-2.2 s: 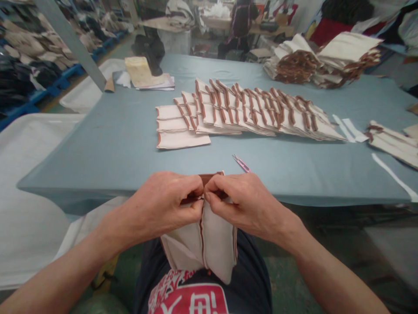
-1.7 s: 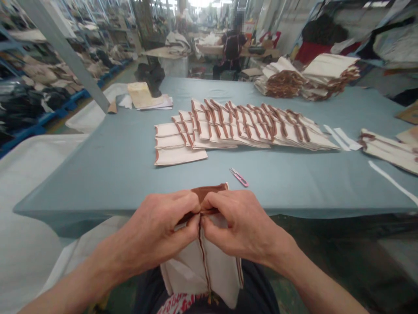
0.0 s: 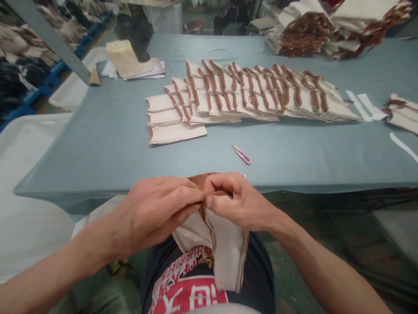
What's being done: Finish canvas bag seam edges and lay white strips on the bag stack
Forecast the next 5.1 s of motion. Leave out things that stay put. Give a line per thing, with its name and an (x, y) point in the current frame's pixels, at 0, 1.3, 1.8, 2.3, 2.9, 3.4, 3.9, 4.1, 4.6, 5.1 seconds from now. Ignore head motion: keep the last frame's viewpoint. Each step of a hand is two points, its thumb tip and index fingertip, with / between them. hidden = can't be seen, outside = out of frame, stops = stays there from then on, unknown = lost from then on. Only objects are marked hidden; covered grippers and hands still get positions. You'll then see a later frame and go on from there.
cream canvas bag with brown lining: (216, 240) (208, 239) (214, 248) (205, 237) (208, 242) (204, 244) (207, 245) (207, 243) (209, 247) (211, 252)
left hand: (190, 204)/(200, 208) (165, 198)/(148, 222) (195, 219)/(195, 206) (200, 203)/(198, 211) (192, 202)/(195, 215) (183, 208)/(187, 223) (185, 208)/(188, 222) (189, 206)/(193, 217) (193, 205)/(198, 217) (195, 205)/(195, 220)
right hand: (211, 206)/(215, 209) (221, 217)/(234, 206) (208, 220)/(221, 225) (199, 210)/(212, 207) (208, 204)/(212, 213) (201, 206)/(202, 211) (198, 209)/(198, 211) (200, 208)/(200, 212) (206, 203)/(204, 211) (205, 196)/(204, 206)

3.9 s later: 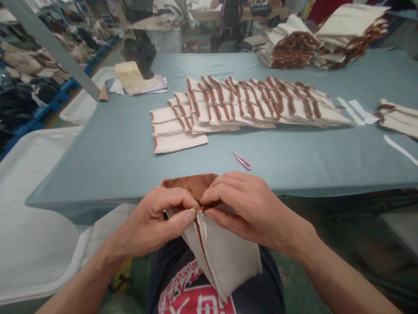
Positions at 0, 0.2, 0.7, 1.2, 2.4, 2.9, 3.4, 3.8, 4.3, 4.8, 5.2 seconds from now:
cream canvas bag with brown lining: (214, 244) (214, 242) (216, 247) (218, 250) (213, 255) (209, 251) (208, 246) (207, 248) (207, 252) (207, 246) (204, 246)
left hand: (193, 211)/(195, 224) (197, 208)/(200, 219) (199, 207)/(204, 219) (201, 207)/(202, 222) (194, 209)/(190, 224) (187, 215)/(196, 223) (183, 208)/(188, 214) (187, 209)/(191, 214) (184, 209)/(192, 209) (185, 203)/(190, 203) (182, 205)/(184, 211)
right hand: (205, 210)/(205, 213) (207, 209)/(206, 213) (212, 205)/(210, 213) (211, 198)/(210, 208) (210, 208)/(208, 209) (208, 206)/(206, 211) (203, 207)/(203, 210) (200, 208)/(201, 211) (199, 205)/(199, 210) (200, 204)/(195, 207) (198, 204)/(191, 200)

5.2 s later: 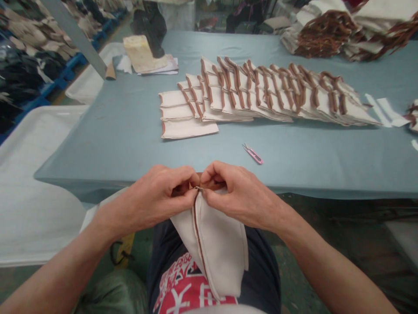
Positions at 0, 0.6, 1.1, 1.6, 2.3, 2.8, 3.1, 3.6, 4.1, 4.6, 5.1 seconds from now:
cream canvas bag with brown lining: (213, 235) (219, 235) (221, 235) (216, 234) (242, 238) (228, 218) (226, 217) (224, 217) (225, 231) (232, 225) (237, 236)
left hand: (191, 192)/(193, 198) (193, 201)/(209, 202) (196, 204)/(206, 194) (205, 197)/(193, 211) (214, 195)/(187, 217) (168, 201)/(153, 228) (176, 182)/(163, 210) (190, 195)/(189, 198) (228, 200)/(218, 206) (216, 194)/(221, 205) (215, 196)/(210, 208)
right hand: (208, 193)/(201, 188) (210, 204)/(215, 206) (218, 202)/(221, 206) (215, 200)/(215, 209) (204, 206)/(226, 202) (318, 151)/(257, 189) (258, 187)/(265, 189) (247, 196)/(256, 206) (226, 194)/(237, 198) (225, 190)/(236, 192) (236, 194)/(240, 198)

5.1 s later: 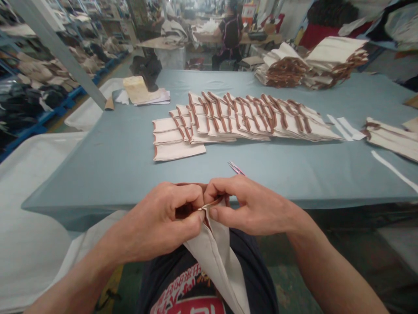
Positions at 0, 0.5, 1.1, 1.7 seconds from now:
cream canvas bag with brown lining: (211, 249) (204, 254) (200, 251) (199, 231)
left hand: (195, 214)/(189, 225) (192, 217)/(183, 236) (186, 210)/(187, 221) (182, 199)/(188, 214)
right hand: (212, 211)/(214, 214) (194, 227)/(210, 225) (194, 216)/(205, 220) (194, 200)/(198, 191)

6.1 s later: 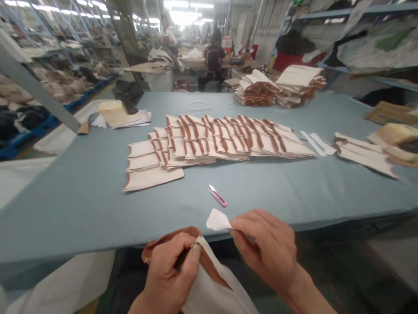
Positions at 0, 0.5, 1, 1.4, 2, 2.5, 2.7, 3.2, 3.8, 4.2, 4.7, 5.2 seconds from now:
cream canvas bag with brown lining: (206, 279) outside (129, 306) (147, 297) (146, 292) (137, 297) (137, 294) (138, 301) (150, 303) (151, 313) outside outside
long white strip: (223, 222) (152, 284) (150, 273) (155, 272) (167, 270) (146, 278) (141, 301) (148, 286) (159, 283) (155, 289) (162, 299) (161, 299)
left hand: (195, 244)/(201, 259) (123, 272)/(126, 295) (131, 260)/(145, 276) (140, 250)/(147, 276) (150, 252)/(144, 284) (142, 251)/(142, 281) (135, 255)/(139, 285) (143, 251)/(134, 286) (150, 252)/(136, 285) (149, 257)/(136, 291) (144, 260)/(142, 302) (144, 292)/(151, 296)
right hand: (233, 226)/(230, 232) (142, 251)/(154, 281) (158, 277)/(150, 273) (159, 288)/(147, 297) (159, 260)/(167, 252) (148, 265)/(149, 276) (138, 285)/(146, 296) (143, 270)/(152, 280) (147, 268)/(161, 273) (135, 278)/(162, 275) (149, 281)/(167, 283) (147, 284)/(165, 280)

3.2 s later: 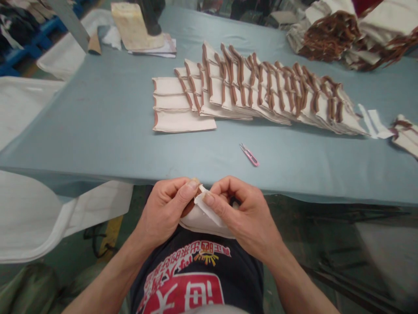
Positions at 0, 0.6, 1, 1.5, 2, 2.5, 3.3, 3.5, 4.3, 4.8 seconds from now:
cream canvas bag with brown lining: (199, 218) (207, 222) (213, 229) (211, 238) (209, 235) (203, 233) (205, 242) (211, 247) (214, 256) (194, 265)
long white strip: (209, 208) (214, 209) (215, 212) (216, 222) (215, 222) (209, 218) (205, 225) (207, 233) (213, 226) (206, 238)
left hand: (199, 180)/(188, 207) (204, 183)/(188, 208) (204, 187)/(190, 211) (203, 187)/(197, 220) (204, 213)/(205, 217) (192, 213)/(198, 215) (189, 211)/(196, 225) (191, 213)/(197, 225) (199, 212)/(203, 220) (176, 220)/(191, 223)
right hand: (204, 195)/(210, 206) (203, 195)/(213, 203) (201, 199)/(213, 205) (204, 206)/(216, 211) (202, 208)/(215, 208) (196, 206)/(208, 206) (194, 210)/(207, 213) (194, 214)/(209, 215) (239, 189)/(222, 185) (201, 217)/(210, 218)

